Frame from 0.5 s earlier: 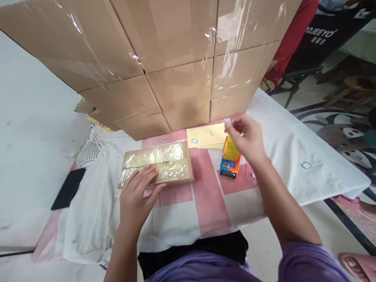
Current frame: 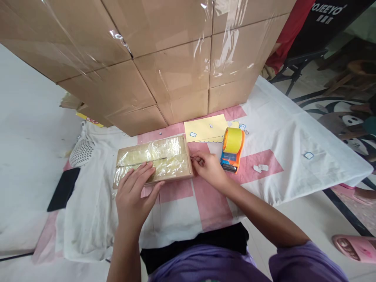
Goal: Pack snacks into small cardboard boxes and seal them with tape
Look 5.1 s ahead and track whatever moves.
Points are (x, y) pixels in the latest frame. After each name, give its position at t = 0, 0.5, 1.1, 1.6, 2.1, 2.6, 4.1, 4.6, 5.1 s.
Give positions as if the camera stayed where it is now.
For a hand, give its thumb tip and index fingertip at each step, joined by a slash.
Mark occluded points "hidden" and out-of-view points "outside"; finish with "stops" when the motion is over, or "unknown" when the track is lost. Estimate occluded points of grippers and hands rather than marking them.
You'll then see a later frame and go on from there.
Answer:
small cardboard box sealed with yellowish tape: (154, 161) (154, 161) (154, 161) (154, 161) (154, 161) (153, 163) (326, 98) (281, 84) (266, 88)
small white label sticker: (193, 159) (192, 158) (192, 157) (191, 157) hidden hidden (335, 138) (285, 102) (271, 94)
left hand: (160, 180)/(156, 170) (162, 179)/(159, 170) (161, 180)/(158, 170) (162, 179)/(158, 170) (161, 180)/(156, 171) (161, 181)/(158, 174) (194, 170)/(196, 171) (230, 158)/(232, 160) (75, 134)/(81, 138)
right hand: (196, 160)/(190, 160) (196, 171)/(188, 157) (196, 167)/(188, 155) (199, 162)/(190, 156) (196, 164)/(188, 161) (192, 162)/(188, 163) (299, 133)/outside (261, 111)/(310, 84) (151, 125)/(146, 120)

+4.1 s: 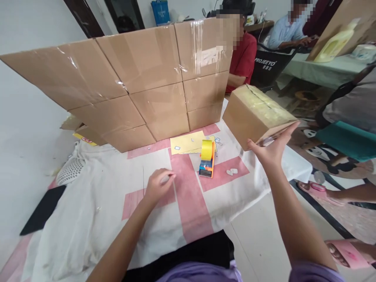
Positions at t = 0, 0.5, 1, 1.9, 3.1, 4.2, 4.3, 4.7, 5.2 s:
small cardboard box sealed with yellowish tape: (257, 117) (239, 107) (224, 108) stops
small cardboard box with torn corrugated flap: (81, 128) (81, 128) (81, 128) (39, 135) (145, 172) (126, 189) (124, 193) (138, 182) (138, 182)
yellow snack carton: (85, 139) (85, 139) (85, 139) hidden hidden (74, 177) (74, 177) (74, 177) (95, 170)
small white label sticker: (267, 142) (243, 120) (231, 115) stops
left hand: (174, 174)/(176, 176) (200, 160)/(202, 163) (70, 150)/(74, 154) unknown
right hand: (248, 140)/(299, 120) (229, 127)/(256, 108) (139, 139)/(135, 135) (63, 156)/(72, 137) (163, 181)/(169, 163) (130, 216)/(141, 198) (142, 216)/(152, 198) (181, 180)/(185, 183) (181, 182)/(181, 173)

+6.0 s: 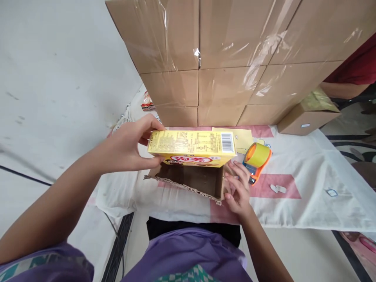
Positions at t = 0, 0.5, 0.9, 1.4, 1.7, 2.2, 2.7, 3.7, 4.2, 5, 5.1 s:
small cardboard box with torn corrugated flap: (189, 179) (196, 183) (187, 173) (195, 172) (199, 173) (205, 177) (206, 175) (205, 184) (206, 176) (205, 172) (204, 171)
yellow snack carton: (192, 147) (200, 162) (182, 156) (182, 174) (187, 174) (195, 182) (206, 174) stops
left hand: (164, 158)/(163, 136) (173, 170)/(175, 146) (168, 165)/(170, 148) (172, 165)/(163, 151) (171, 163)/(164, 146) (176, 163)/(172, 143) (174, 159)/(171, 167) (169, 170)/(166, 176) (160, 155)/(164, 160) (159, 196)/(173, 171) (159, 194)/(173, 172)
right hand: (225, 192)/(222, 176) (227, 170)/(241, 135) (208, 170)/(205, 154) (213, 178)/(213, 178) (214, 183)/(217, 184) (225, 191)/(229, 195) (233, 183)/(235, 186) (230, 185)/(228, 183) (253, 170)/(251, 157) (253, 185)/(236, 152) (232, 176)/(236, 149)

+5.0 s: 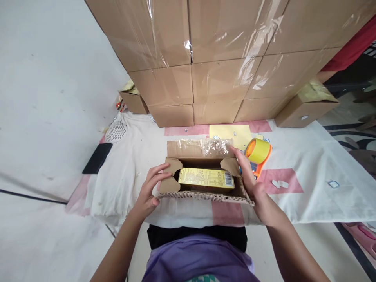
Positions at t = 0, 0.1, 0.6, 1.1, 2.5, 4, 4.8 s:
small cardboard box with torn corrugated flap: (204, 173) (203, 172) (204, 178) (203, 171) (184, 165) stops
orange and blue tape dispenser with yellow roll: (257, 156) (257, 156) (257, 156) (257, 156) (253, 171) (255, 172) (256, 170)
strip of clear tape: hidden hidden hidden hidden (237, 200) (169, 181) (187, 170)
left hand: (156, 203)/(171, 175) (156, 202)/(171, 175) (162, 184)/(159, 169) (199, 195)/(201, 170) (238, 212)/(235, 221) (175, 183)/(177, 173) (188, 191)/(181, 168)
right hand: (257, 186)/(236, 151) (233, 176)/(235, 147) (241, 172)/(223, 165) (269, 157)/(287, 146) (282, 161)/(262, 173) (286, 160)/(259, 160) (189, 160)/(190, 163)

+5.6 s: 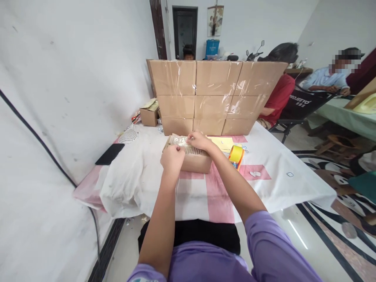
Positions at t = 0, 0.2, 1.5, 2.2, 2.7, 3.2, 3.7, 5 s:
small cardboard box with torn corrugated flap: (189, 155) (189, 155) (189, 155) (189, 155) (189, 155) (189, 155) (189, 155) (284, 131)
small white label sticker: hidden hidden (276, 158) (212, 159) (209, 163) (204, 160) (203, 162) hidden
left hand: (182, 149)/(183, 153) (183, 149)/(183, 153) (185, 152)/(181, 155) (182, 153)/(180, 156) (181, 154)/(179, 158) (176, 153)/(174, 157) (177, 153)/(174, 156) (262, 113)/(262, 109)
right hand: (187, 141)/(187, 143) (186, 143)/(188, 143) (277, 158)/(276, 157) (213, 160)/(214, 157) (209, 164)/(205, 161) (206, 163)/(202, 157) (206, 166)/(202, 159) (275, 149)/(328, 140)

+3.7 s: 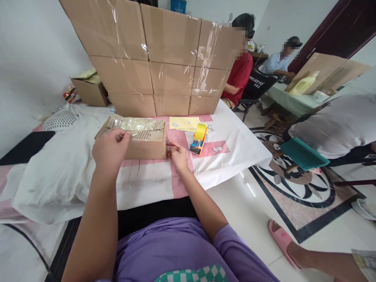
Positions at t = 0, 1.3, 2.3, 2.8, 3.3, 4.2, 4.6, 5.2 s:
small cardboard box with torn corrugated flap: (134, 137) (241, 104) (233, 109) (229, 107) stops
small cardboard box with yellow-taped flaps: (90, 89) (90, 89) (90, 89) (90, 89) (90, 81) (74, 113) (114, 122) (123, 123)
left hand: (129, 134)/(128, 139) (223, 87)/(224, 83) (188, 112)/(190, 110) (81, 93)/(77, 88) (89, 80)/(80, 77) (38, 107)/(50, 113) (90, 110)/(99, 117) (112, 126)/(98, 116)
right hand: (171, 147)/(166, 140) (233, 123)/(271, 112) (226, 119)/(250, 111) (208, 102)/(214, 95) unknown

